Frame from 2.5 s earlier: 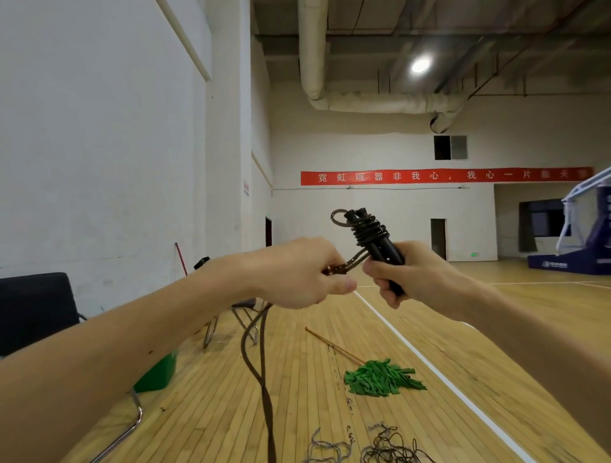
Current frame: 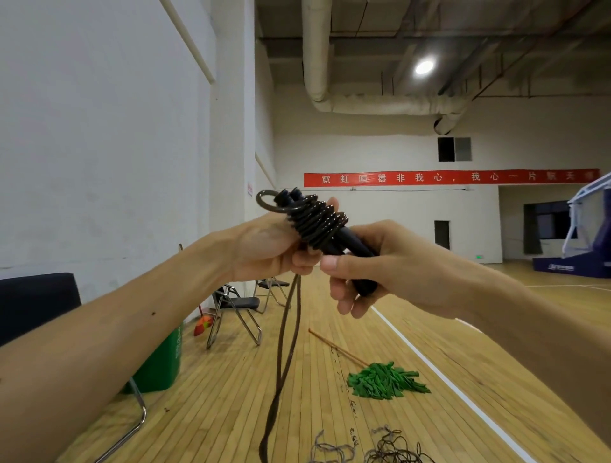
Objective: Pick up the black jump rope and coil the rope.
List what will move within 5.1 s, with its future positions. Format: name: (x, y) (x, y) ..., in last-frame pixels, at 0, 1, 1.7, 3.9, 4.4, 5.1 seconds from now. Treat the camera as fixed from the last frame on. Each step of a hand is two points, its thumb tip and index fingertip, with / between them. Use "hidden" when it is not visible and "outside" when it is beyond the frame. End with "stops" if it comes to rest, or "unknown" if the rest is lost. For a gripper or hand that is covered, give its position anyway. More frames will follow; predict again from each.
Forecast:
black jump rope: (327, 232) (396, 211) (346, 282) (328, 231) (342, 226) (373, 234)
left hand: (314, 238)/(329, 240) (365, 270)/(342, 294) (375, 244)/(357, 247) (305, 235)/(308, 236) (341, 248)/(349, 261) (351, 294)/(363, 303)
right hand: (319, 265)/(317, 270) (386, 230)/(391, 241) (351, 308)/(365, 314) (327, 263)/(329, 283) (336, 263)/(338, 270) (370, 255)/(373, 263)

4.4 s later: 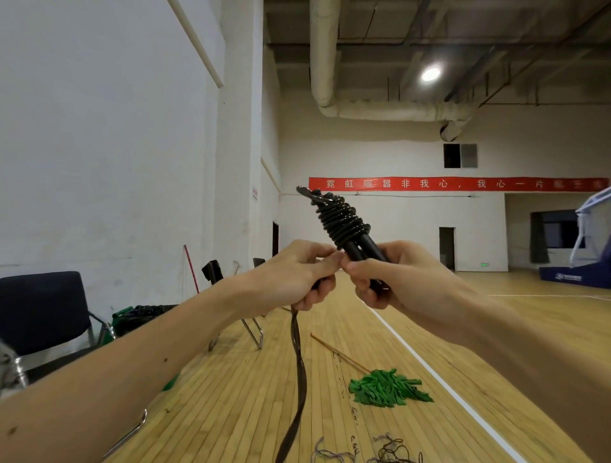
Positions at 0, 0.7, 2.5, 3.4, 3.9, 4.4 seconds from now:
black jump rope: (348, 231) (378, 240) (327, 267) (365, 317) (343, 359) (323, 271)
left hand: (347, 254)/(354, 267) (356, 300)/(367, 309) (347, 283)/(339, 322) (369, 318)/(348, 338) (374, 306)/(357, 324) (316, 281)/(317, 294)
right hand: (342, 269)/(344, 275) (375, 261)/(378, 269) (347, 290)/(354, 298) (374, 323)/(383, 330) (372, 381)/(386, 381) (344, 310)/(345, 314)

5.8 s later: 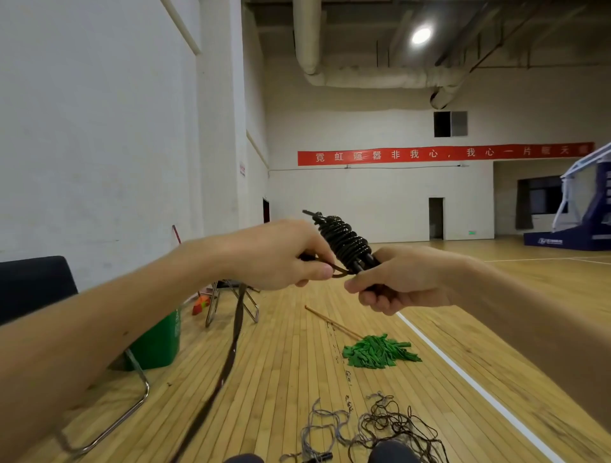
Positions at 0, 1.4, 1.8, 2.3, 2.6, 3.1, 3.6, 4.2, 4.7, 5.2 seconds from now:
black jump rope: (347, 246) (325, 212) (350, 223) (353, 246) (354, 274) (328, 300) (309, 282) (346, 210) (367, 237) (332, 298)
left hand: (338, 268)/(339, 277) (319, 232)/(319, 251) (349, 260)/(347, 272) (334, 253)/(330, 253) (340, 268)/(332, 258) (367, 300)/(342, 269) (357, 262)/(334, 253) (338, 237)/(336, 265) (350, 281)/(337, 284) (355, 282)/(336, 270)
right hand: (343, 292)/(351, 288) (330, 228)/(330, 262) (344, 229)/(352, 260) (340, 256)/(357, 277) (336, 289)/(365, 304) (329, 320)/(369, 326) (305, 303)/(336, 315) (342, 229)/(357, 257) (357, 250)/(378, 273) (333, 319)/(360, 325)

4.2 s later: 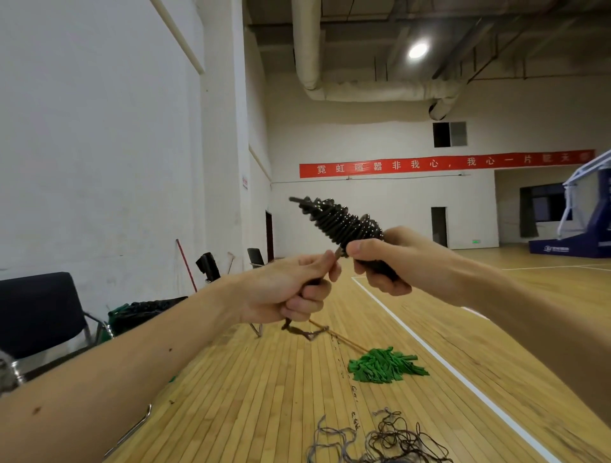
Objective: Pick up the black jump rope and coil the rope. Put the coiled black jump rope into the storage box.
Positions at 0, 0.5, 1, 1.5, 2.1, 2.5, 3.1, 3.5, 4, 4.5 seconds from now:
black jump rope: (344, 227) (366, 252) (332, 314) (310, 315) (317, 265) (290, 328) (234, 452) outside outside outside
left hand: (337, 253)/(335, 280) (350, 297)/(338, 299) (354, 298)/(336, 286) (345, 287)/(322, 266) (301, 272)/(315, 267) (282, 312)/(290, 336) (230, 443)/(227, 458) outside outside outside
right hand: (340, 246)/(356, 273) (357, 265)/(378, 288) (333, 335)/(361, 340) (308, 332)/(350, 341) (313, 270)/(332, 300) (284, 339)/(304, 327) (238, 446)/(247, 441) outside outside outside

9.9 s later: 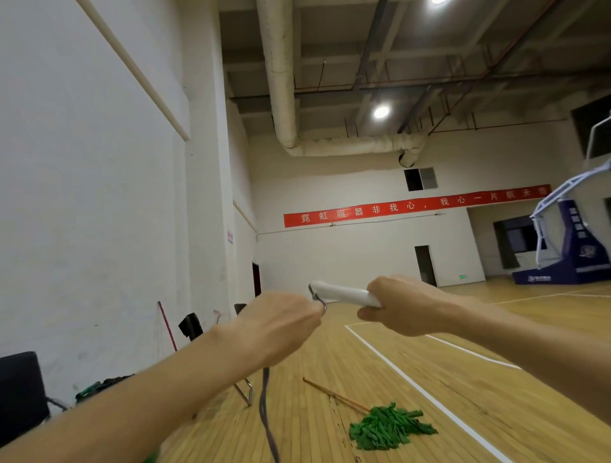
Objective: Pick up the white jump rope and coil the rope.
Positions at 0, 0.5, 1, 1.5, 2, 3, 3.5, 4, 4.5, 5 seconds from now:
white-handled jump rope with gray cord: (346, 295) (314, 335) (315, 276) (321, 250) (362, 223) (346, 305) (332, 315) (325, 296) (352, 229) (368, 255)
left hand: (316, 308)/(316, 305) (331, 283)/(317, 291) (317, 272)/(321, 264) (328, 226)/(325, 239) (331, 241)/(344, 258) (343, 288)/(342, 275) (333, 289)/(328, 298) (338, 267)/(321, 286) (319, 242)/(329, 285) (343, 282)/(342, 282)
right hand: (352, 308)/(367, 306) (328, 353)/(341, 344) (316, 305)/(326, 295) (317, 280)/(314, 223) (348, 248)/(348, 237) (345, 336)/(358, 335) (341, 347)/(351, 346) (334, 331)/(344, 334) (348, 263)/(355, 272) (359, 274)/(360, 288)

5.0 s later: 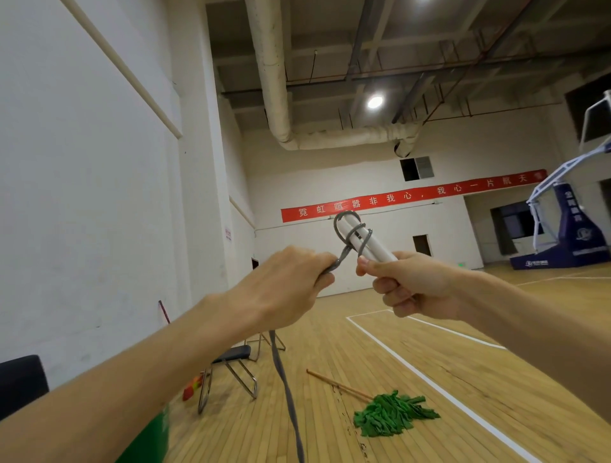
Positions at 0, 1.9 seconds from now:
white-handled jump rope with gray cord: (363, 241) (327, 260)
left hand: (339, 269)/(338, 270) (312, 264)/(319, 257)
right hand: (354, 261)/(356, 274) (320, 293)/(323, 315)

